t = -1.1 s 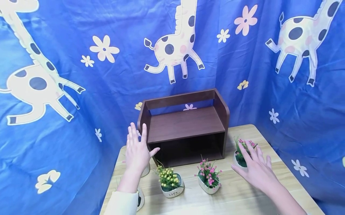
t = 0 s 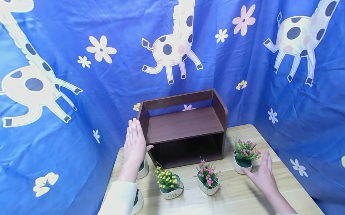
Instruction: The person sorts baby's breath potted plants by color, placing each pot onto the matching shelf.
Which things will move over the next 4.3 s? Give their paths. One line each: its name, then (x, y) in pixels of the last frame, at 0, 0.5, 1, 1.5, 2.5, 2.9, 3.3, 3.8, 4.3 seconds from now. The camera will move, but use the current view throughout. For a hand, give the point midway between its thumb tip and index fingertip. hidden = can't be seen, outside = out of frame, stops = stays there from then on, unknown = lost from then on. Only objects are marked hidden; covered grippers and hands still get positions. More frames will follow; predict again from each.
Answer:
pink baby's breath in white pot: (244, 158) (244, 158) (244, 156) (244, 156) (244, 156) (242, 158) (238, 160) (231, 162) (224, 161)
right hand: (247, 161) (243, 163) (237, 163) (238, 163) (235, 165) (234, 165) (231, 168) (224, 171) (216, 169)

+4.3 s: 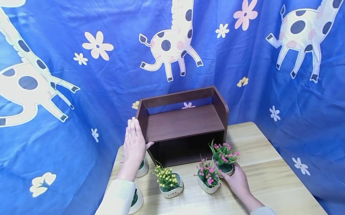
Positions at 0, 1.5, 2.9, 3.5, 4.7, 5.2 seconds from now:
pink baby's breath in white pot: (224, 161) (212, 151) (210, 148) stops
right hand: (217, 168) (206, 157) (204, 153) (202, 150) (204, 150) (207, 153)

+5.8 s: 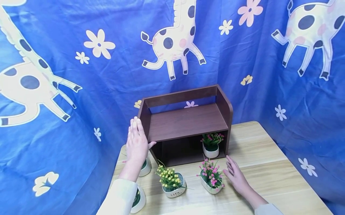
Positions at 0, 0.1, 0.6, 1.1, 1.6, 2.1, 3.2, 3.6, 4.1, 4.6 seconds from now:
pink baby's breath in white pot: (211, 178) (211, 178) (211, 178) (212, 178) (211, 177) (208, 176) (199, 163) (196, 159) (194, 156) (194, 155)
right hand: (217, 163) (217, 165) (213, 179) (209, 183) (209, 182) (206, 181) (195, 168) (191, 163) (189, 160) (189, 160)

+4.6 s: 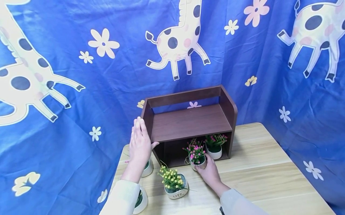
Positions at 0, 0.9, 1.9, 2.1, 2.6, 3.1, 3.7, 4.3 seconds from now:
right hand: (191, 161) (190, 156) (188, 152) (188, 152) (191, 155) (194, 156) (203, 156) (217, 149)

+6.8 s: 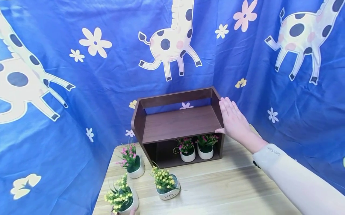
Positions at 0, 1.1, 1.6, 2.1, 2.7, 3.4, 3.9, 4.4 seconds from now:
yellow baby's breath in white pot: hidden hidden hidden (123, 188) (122, 178) (129, 165) (140, 154) (150, 142)

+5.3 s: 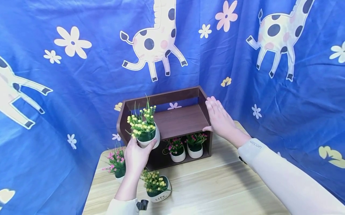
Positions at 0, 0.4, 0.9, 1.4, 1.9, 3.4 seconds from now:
yellow baby's breath in white pot: (146, 130) (145, 125) (145, 121) (145, 120) (147, 116) (148, 115)
left hand: (139, 138) (137, 132) (135, 129) (135, 128) (138, 125) (135, 124)

